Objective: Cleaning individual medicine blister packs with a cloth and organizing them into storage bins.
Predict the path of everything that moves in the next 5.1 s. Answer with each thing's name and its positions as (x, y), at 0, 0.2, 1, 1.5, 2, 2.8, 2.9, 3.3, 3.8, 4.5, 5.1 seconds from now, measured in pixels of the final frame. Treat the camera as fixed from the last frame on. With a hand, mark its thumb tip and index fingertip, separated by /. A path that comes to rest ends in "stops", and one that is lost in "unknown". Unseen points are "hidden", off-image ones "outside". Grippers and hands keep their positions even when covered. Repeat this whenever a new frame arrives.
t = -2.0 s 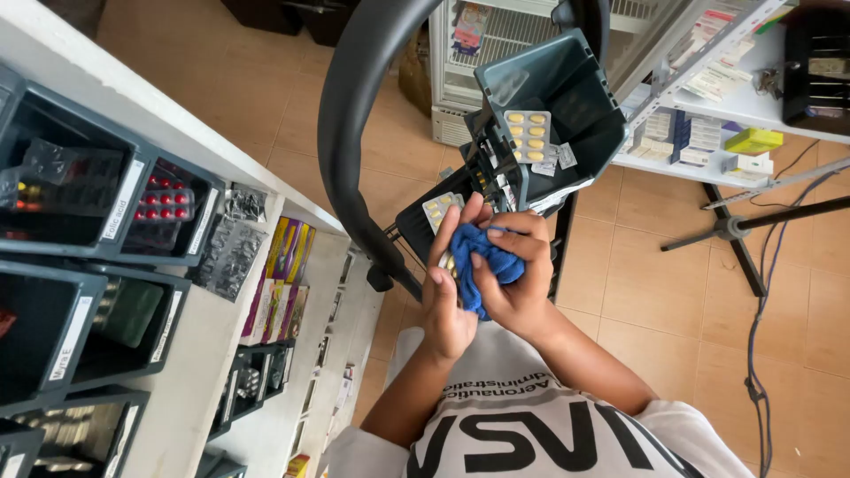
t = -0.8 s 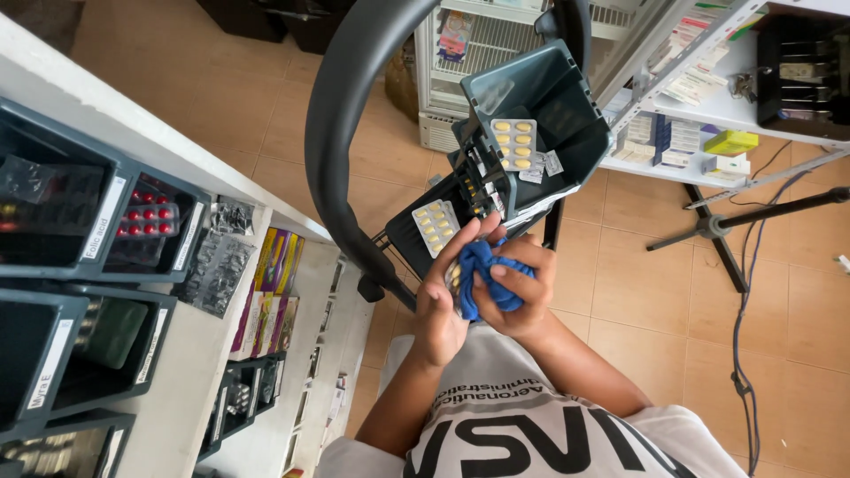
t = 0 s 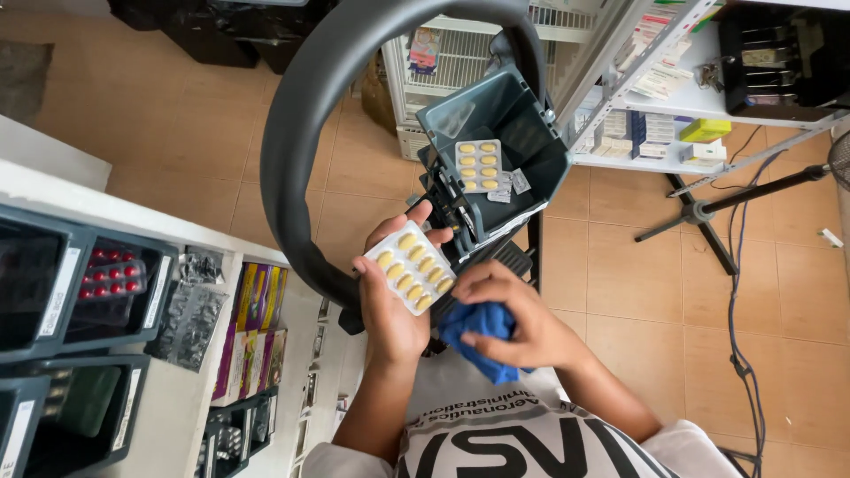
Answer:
blue cloth: (479, 335) (492, 337) (525, 236) (526, 243) (537, 277) (466, 256) (481, 257) (464, 310) (449, 323) (450, 323) (450, 311)
blister pack of yellow tablets: (410, 268) (426, 247) (490, 153) (476, 164) stops
blister pack of yellow tablets: (417, 247) (417, 247) (417, 247) (425, 244) (426, 246) (425, 302) (424, 294) (436, 314) (450, 290) (431, 384) (416, 381)
left hand: (354, 265)/(404, 217) (359, 244)/(412, 198) (453, 269)/(424, 223) (448, 273)/(422, 226) (452, 279)/(402, 215) (369, 308)/(433, 244) (363, 294)/(430, 249) (416, 292)/(437, 245) (396, 311)/(449, 224) (367, 354)/(440, 249) (336, 367)/(421, 243)
right hand: (468, 335)/(468, 295) (479, 338)/(467, 298) (502, 225)/(494, 179) (507, 226)/(505, 174) (536, 265)/(561, 240) (459, 252)/(466, 232) (470, 248)/(483, 224) (456, 308)/(461, 281) (442, 317)/(447, 304) (446, 312)/(453, 304) (446, 307)/(465, 294)

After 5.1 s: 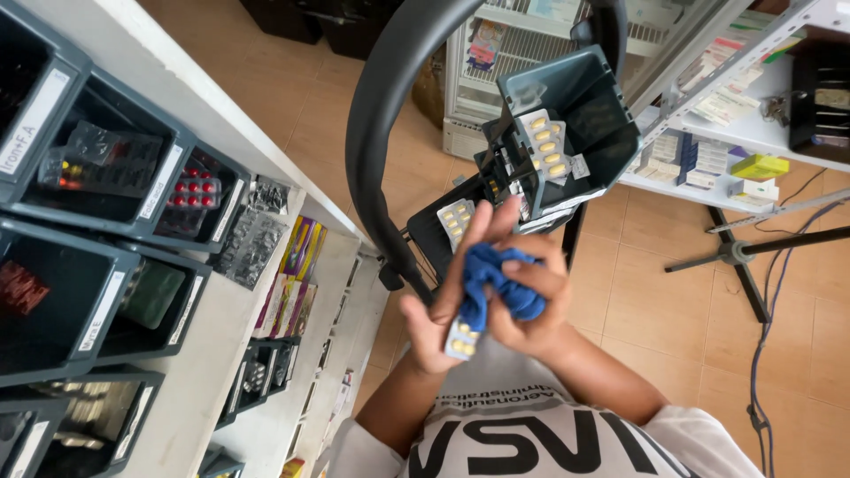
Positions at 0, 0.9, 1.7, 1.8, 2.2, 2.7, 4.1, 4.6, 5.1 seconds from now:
blue cloth: (497, 281) (487, 331) (504, 314) (517, 343) (559, 281) (564, 255) (513, 251) (526, 246) (550, 272)
blister pack of yellow tablets: (465, 332) (477, 280) (447, 225) (454, 219) (569, 174) (561, 157) (555, 136) stops
blister pack of yellow tablets: (457, 222) (457, 222) (457, 222) (457, 222) (457, 222) (457, 222) (486, 280) (502, 270) (478, 234)
left hand: (391, 303)/(486, 207) (404, 297)/(470, 177) (434, 211)/(414, 154) (449, 210)/(423, 168) (478, 210)/(448, 168) (485, 259)/(471, 209) (450, 288)/(492, 209) (495, 280)/(492, 210) (455, 237)/(460, 233)
right hand: (490, 280)/(518, 265) (466, 344)/(502, 346) (503, 308)/(514, 263) (504, 336)/(507, 262) (560, 271)/(590, 203) (557, 233)/(575, 168) (498, 264)/(510, 245) (514, 247)/(534, 230) (552, 287)/(588, 265)

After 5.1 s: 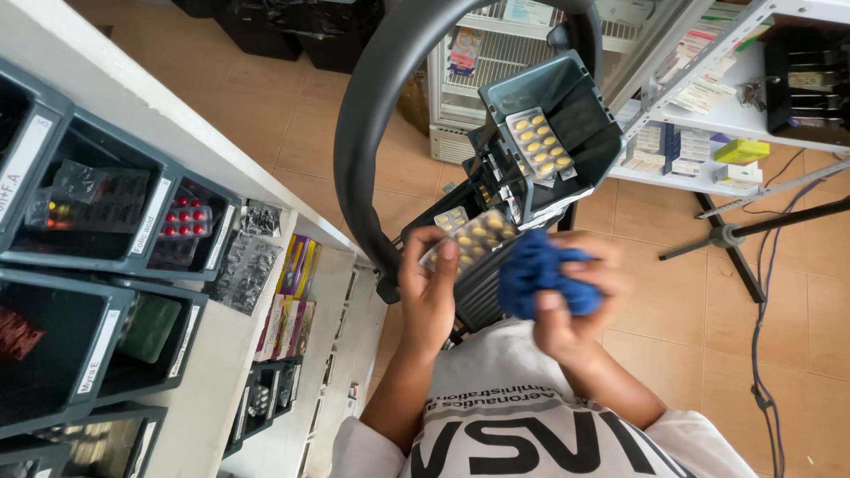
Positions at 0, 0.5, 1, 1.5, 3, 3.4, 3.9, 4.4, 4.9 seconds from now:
blue cloth: (542, 276) (474, 260) (474, 263) (501, 247) (545, 312) (581, 261) (559, 234) (567, 232) (497, 248)
blister pack of yellow tablets: (469, 242) (479, 216) (491, 215) (455, 231) (491, 261) (571, 161) (535, 140) stops
blister pack of yellow tablets: (452, 219) (452, 219) (452, 219) (452, 219) (452, 219) (452, 219) (452, 219) (466, 214) (514, 182)
left hand: (447, 246)/(452, 241) (433, 257)/(465, 222) (457, 276)/(467, 244) (422, 254)/(438, 207) (454, 229)/(468, 221) (463, 209)/(449, 180) (474, 260)/(465, 218) (489, 250)/(457, 193) (458, 254)/(496, 182)
right hand: (545, 291)/(578, 266) (455, 274)/(465, 265) (462, 271)/(478, 255) (493, 241)/(506, 227) (540, 308)/(530, 269) (569, 256)/(579, 199) (547, 219)/(543, 156) (554, 218)/(546, 159) (472, 282)/(500, 239)

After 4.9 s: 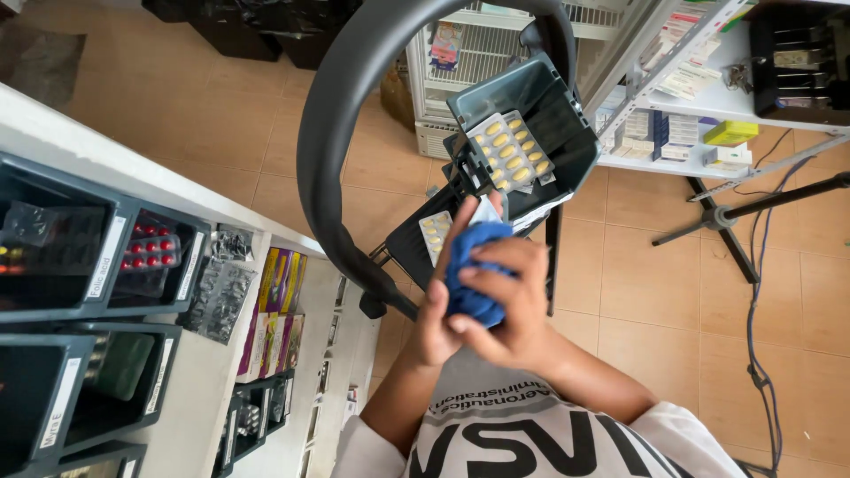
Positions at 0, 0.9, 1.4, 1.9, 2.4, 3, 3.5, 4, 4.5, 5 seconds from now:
blue cloth: (477, 272) (527, 257) (476, 305) (464, 289) (449, 312) (447, 321) (468, 271) (447, 278) (465, 277) (559, 246)
blister pack of yellow tablets: (482, 219) (446, 277) (448, 288) (428, 297) (440, 268) (440, 271) (430, 285) (432, 255) (452, 256) (502, 284)
left hand: (434, 288)/(472, 203) (391, 271)/(452, 232) (409, 290)/(469, 215) (397, 272)/(473, 211) (381, 258)/(440, 192) (382, 257)/(447, 189) (397, 265)/(471, 211) (379, 242)/(454, 197) (407, 244)/(477, 204) (473, 272)/(513, 245)
right hand: (454, 307)/(479, 264) (516, 253)/(533, 229) (469, 316)/(472, 284) (448, 288)/(458, 274) (438, 323)/(439, 304) (440, 326)/(446, 312) (450, 275)/(458, 267) (433, 285)/(439, 276) (450, 280)/(464, 278) (542, 231)/(562, 224)

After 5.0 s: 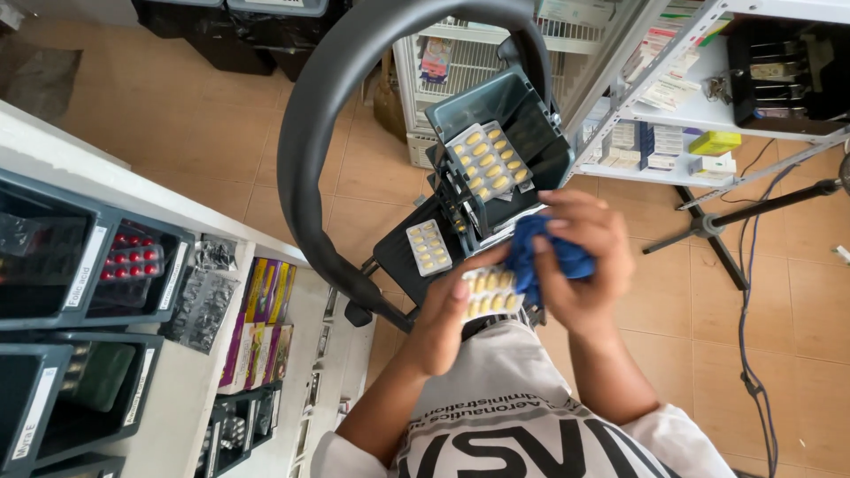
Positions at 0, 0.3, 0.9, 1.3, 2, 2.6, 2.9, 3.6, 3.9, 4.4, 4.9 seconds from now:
blue cloth: (545, 254) (573, 278) (528, 328) (546, 260) (531, 255) (510, 260) (451, 282) (476, 293) (492, 303) (463, 311) (441, 308)
blister pack of yellow tablets: (489, 292) (490, 277) (501, 254) (524, 161) (493, 146) (499, 142) stops
blister pack of yellow tablets: (429, 247) (429, 247) (429, 247) (429, 247) (429, 247) (446, 264) (460, 239) (416, 268) (450, 273) (439, 273) (412, 266)
left hand: (461, 280)/(502, 253) (461, 247)/(498, 236) (470, 210)/(493, 202) (436, 210)/(423, 178) (457, 274)/(437, 223) (433, 299)/(432, 204) (387, 300)/(448, 217) (372, 266)/(393, 231) (440, 267)/(414, 250) (407, 306)/(460, 240) (385, 289)/(418, 230)
right hand: (528, 239)/(547, 232) (582, 266)/(610, 276) (519, 317)/(521, 286) (527, 238)/(537, 179) (510, 227)/(512, 174) (538, 281)/(558, 248) (426, 330)/(429, 309) (482, 294)/(497, 276) (507, 295)/(524, 249) (441, 318)/(454, 314) (449, 307)/(465, 300)

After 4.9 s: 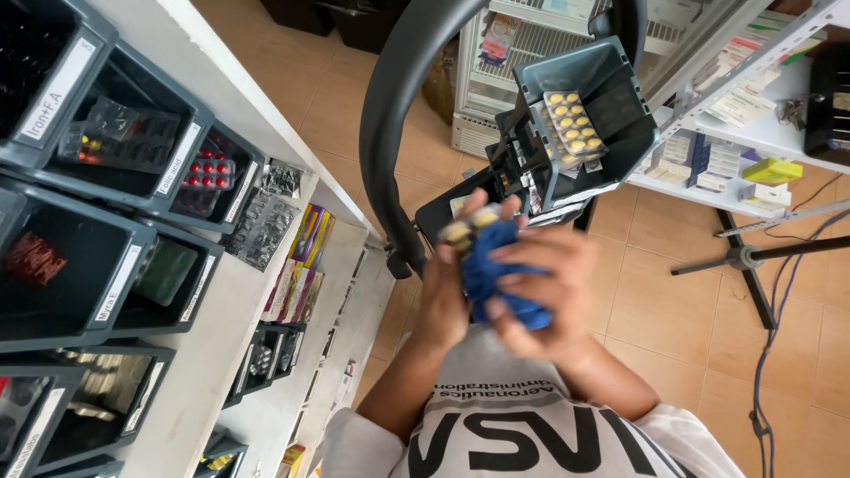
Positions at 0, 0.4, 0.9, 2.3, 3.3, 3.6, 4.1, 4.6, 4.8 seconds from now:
blue cloth: (497, 274) (532, 222) (489, 269) (591, 280) (590, 228) (602, 233) (630, 235) (499, 258) (543, 217)
blister pack of yellow tablets: (470, 230) (476, 254) (462, 225) (591, 174) (579, 115) stops
blister pack of yellow tablets: (461, 206) (461, 206) (461, 206) (461, 206) (461, 206) (461, 206) (488, 208) (522, 206) (499, 243)
left hand: (441, 247)/(480, 197) (439, 249)/(483, 209) (424, 248)/(459, 191) (479, 198)/(471, 155) (498, 245)/(477, 200) (502, 253)/(482, 202) (515, 234)/(479, 181) (462, 251)/(520, 195) (453, 251)/(519, 199)
right hand: (502, 275)/(527, 267) (516, 227)/(527, 227) (472, 261)/(480, 263) (577, 278)/(581, 236) (575, 210)/(570, 149) (592, 211)/(590, 160) (623, 217)/(644, 193) (470, 274)/(484, 256) (526, 221)/(540, 205)

